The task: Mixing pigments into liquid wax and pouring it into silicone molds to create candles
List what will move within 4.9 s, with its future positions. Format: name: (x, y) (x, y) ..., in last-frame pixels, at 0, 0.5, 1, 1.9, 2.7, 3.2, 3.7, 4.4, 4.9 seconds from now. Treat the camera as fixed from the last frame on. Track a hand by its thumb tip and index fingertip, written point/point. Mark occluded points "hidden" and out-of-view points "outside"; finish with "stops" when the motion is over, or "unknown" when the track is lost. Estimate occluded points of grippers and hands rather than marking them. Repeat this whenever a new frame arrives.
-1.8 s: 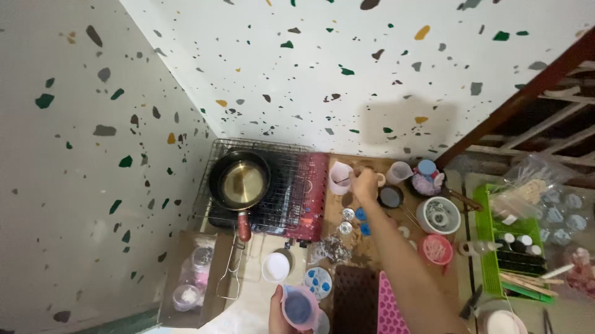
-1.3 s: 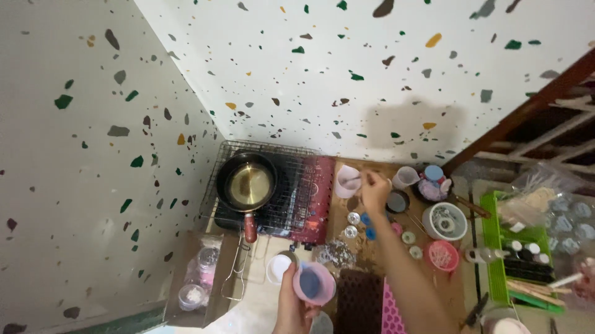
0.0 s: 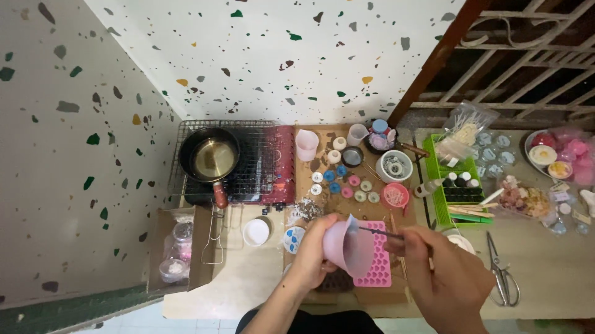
small pink pouring cup: (348, 247) (347, 243) (357, 242) (361, 225) (361, 228) (359, 231) (359, 230) (360, 230) (353, 229)
thin metal spatula: (381, 233) (380, 275) (403, 242) (406, 223) (413, 224) (419, 220) (406, 230) (437, 226) (435, 226)
left hand: (329, 217)/(344, 227) (336, 214)/(350, 248) (348, 219)/(367, 247) (336, 203)/(353, 209) (338, 203)/(356, 211) (341, 211)/(347, 203) (342, 206)/(350, 219) (342, 206)/(353, 212) (345, 212)/(348, 206)
right hand: (410, 235)/(409, 227) (415, 319)/(400, 296) (446, 271)/(434, 257) (450, 226)/(445, 223) (462, 223)/(455, 227) (460, 212)/(458, 216) (429, 245)/(432, 241) (496, 216)/(481, 217) (480, 210)/(473, 215)

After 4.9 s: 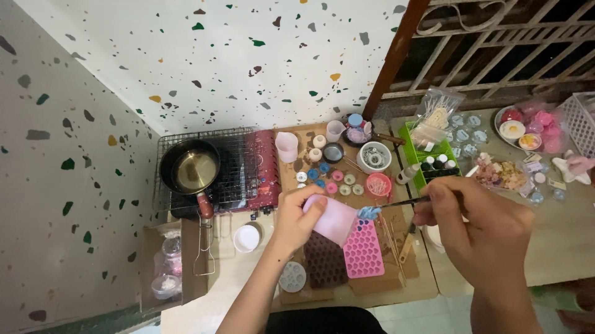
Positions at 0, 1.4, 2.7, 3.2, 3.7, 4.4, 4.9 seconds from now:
small pink pouring cup: (332, 219) (329, 216) (326, 215) (336, 215) (331, 207) (332, 215) (342, 193)
thin metal spatula: (400, 203) (344, 231) (350, 243) (357, 250) (374, 225) (353, 226) (377, 201)
left hand: (322, 204)/(325, 198) (307, 188)/(325, 194) (296, 195)/(323, 189) (307, 203)/(328, 187) (300, 173)/(329, 182) (303, 173)/(335, 191) (319, 164)/(341, 173)
right hand: (435, 182)/(431, 188) (360, 261)/(344, 237) (365, 249)/(359, 256) (376, 259)/(365, 258) (410, 256)/(399, 238) (382, 266)/(368, 240) (396, 223)/(392, 207)

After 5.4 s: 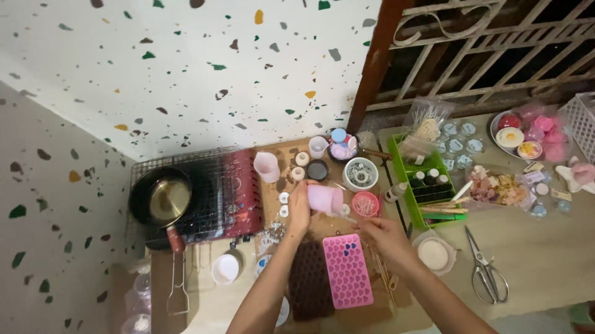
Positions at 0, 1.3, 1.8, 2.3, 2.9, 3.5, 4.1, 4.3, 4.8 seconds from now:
small pink pouring cup: (324, 199) (285, 180) (290, 186) (289, 187) (292, 185) (297, 182) (302, 195) (304, 200) (307, 210)
thin metal spatula: (348, 218) (329, 179) (334, 183) (330, 180) (331, 179) (316, 181) (317, 203) (319, 212) (321, 234)
left hand: (302, 183)/(319, 187) (263, 177)/(278, 181) (275, 189)/(290, 187) (274, 191)/(287, 187) (274, 184)/(287, 180) (275, 174)/(289, 168) (280, 179)/(294, 176) (281, 184)/(297, 181) (284, 191)/(300, 188)
right hand: (363, 225)/(353, 226) (334, 188)/(339, 186) (335, 194)/(343, 204) (337, 194)/(340, 192) (339, 190)/(345, 197) (340, 194)/(330, 182) (337, 226)/(329, 208) (342, 234)/(334, 222) (338, 249)/(333, 241)

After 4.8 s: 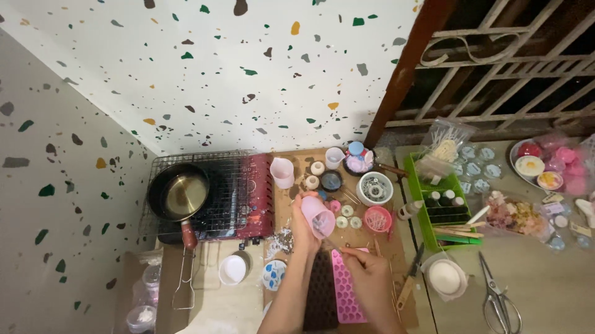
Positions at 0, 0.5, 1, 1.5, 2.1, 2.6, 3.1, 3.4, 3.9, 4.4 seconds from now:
small pink pouring cup: (318, 217) (322, 215) (328, 211) (329, 215) (329, 226) (326, 227) (325, 225) (327, 224) stops
thin metal spatula: (331, 243) (347, 239) (352, 216) (354, 206) (338, 227) (339, 226) (340, 231) (345, 227) (354, 234) (364, 242)
left hand: (297, 197)/(313, 195) (299, 195)/(317, 196) (312, 193)/(321, 194) (322, 193)/(320, 203) (323, 206)/(329, 225) (324, 197)/(338, 206) (314, 193)/(333, 205) (315, 193)/(334, 203) (313, 196)/(333, 204) (315, 195)/(332, 199)
right hand: (347, 260)/(342, 251) (364, 252)/(358, 248) (367, 225)/(364, 232) (373, 213)/(377, 223) (365, 248)/(353, 233) (367, 254)/(353, 233) (368, 260)/(354, 237) (369, 257)/(359, 237) (374, 263)/(367, 239) (379, 259)/(373, 243)

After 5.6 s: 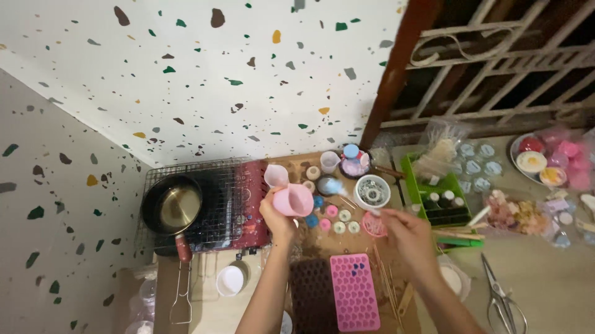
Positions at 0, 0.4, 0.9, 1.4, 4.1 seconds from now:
small pink pouring cup: (294, 200) (281, 220) (286, 231) (289, 217) (297, 162)
thin metal spatula: (358, 202) (344, 194) (341, 195) (333, 187) hidden
left hand: (273, 195)/(285, 190) (262, 211)/(272, 207) (269, 207)/(282, 203) (276, 201)/(290, 198) unknown
right hand: (385, 220)/(379, 211) (349, 213)/(351, 206) (352, 207)/(352, 196) (330, 199)/(334, 185) (308, 203)/(311, 204)

